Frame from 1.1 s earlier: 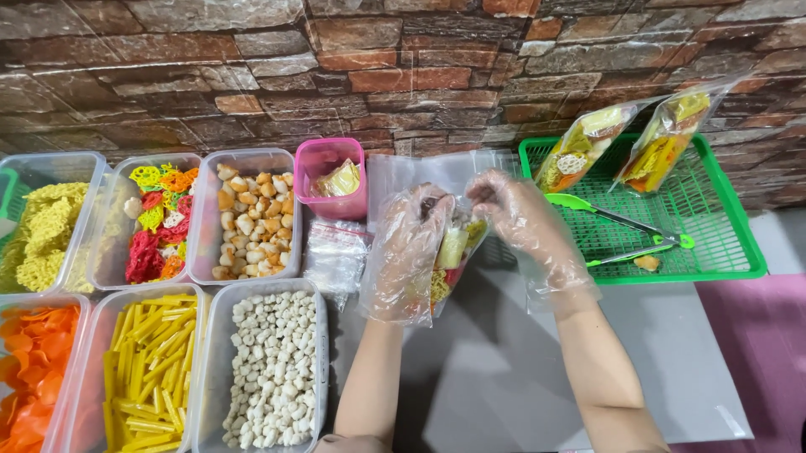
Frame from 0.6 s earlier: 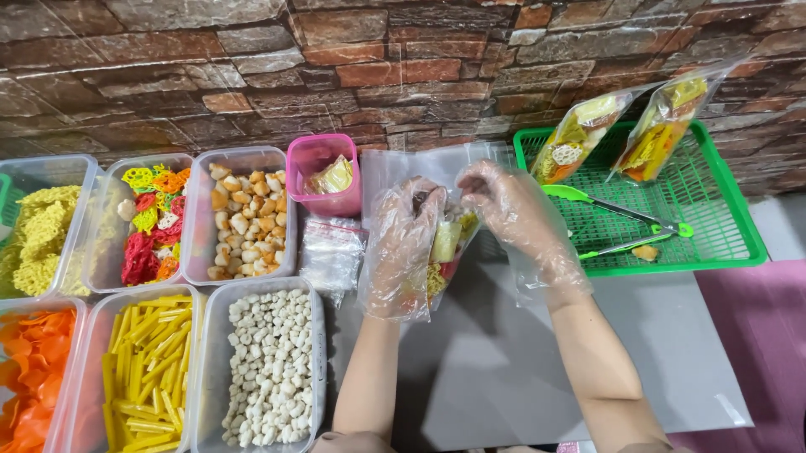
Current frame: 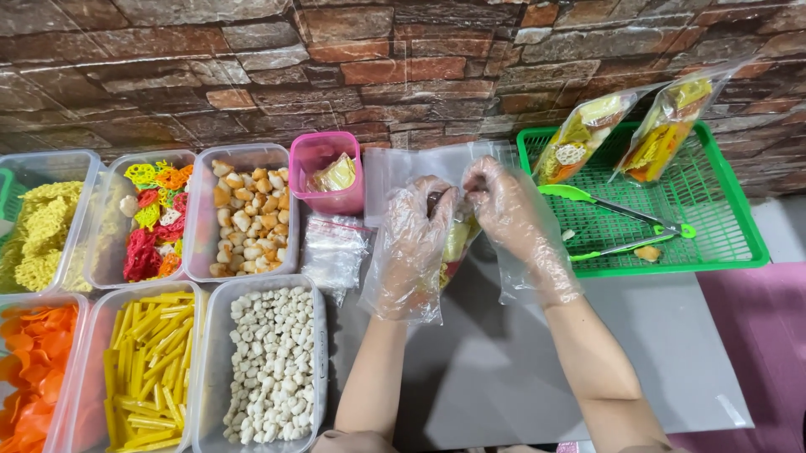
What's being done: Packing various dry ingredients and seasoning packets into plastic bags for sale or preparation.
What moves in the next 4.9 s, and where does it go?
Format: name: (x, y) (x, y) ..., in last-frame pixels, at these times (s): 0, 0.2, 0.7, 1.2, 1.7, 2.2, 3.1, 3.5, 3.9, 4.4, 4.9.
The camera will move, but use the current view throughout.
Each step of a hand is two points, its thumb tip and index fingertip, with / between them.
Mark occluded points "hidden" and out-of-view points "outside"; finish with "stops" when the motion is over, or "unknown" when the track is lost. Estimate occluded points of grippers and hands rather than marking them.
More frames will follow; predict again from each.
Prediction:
clear plastic bag of mixed dry ingredients: (453, 239) (456, 241) (461, 241) (453, 237) (428, 227) (459, 227) (452, 223) (444, 227) (453, 245) (610, 171) (619, 175)
left hand: (454, 179)/(451, 184) (460, 181)/(455, 183) (460, 186)/(458, 192) (445, 182)/(446, 193) (394, 164)/(389, 168) (423, 183)/(425, 173) (431, 261)/(432, 239) (424, 259)/(417, 243) (434, 253)/(424, 259) (575, 198)/(555, 194) (585, 194)/(569, 190)
right hand: (469, 196)/(467, 188) (472, 194)/(468, 187) (478, 195)/(473, 190) (473, 202)/(475, 196) (465, 203)/(468, 172) (482, 247)/(494, 186) (485, 266)/(470, 217) (487, 262)/(497, 208) (458, 265)/(475, 227) (611, 210)/(641, 169) (629, 203)/(656, 175)

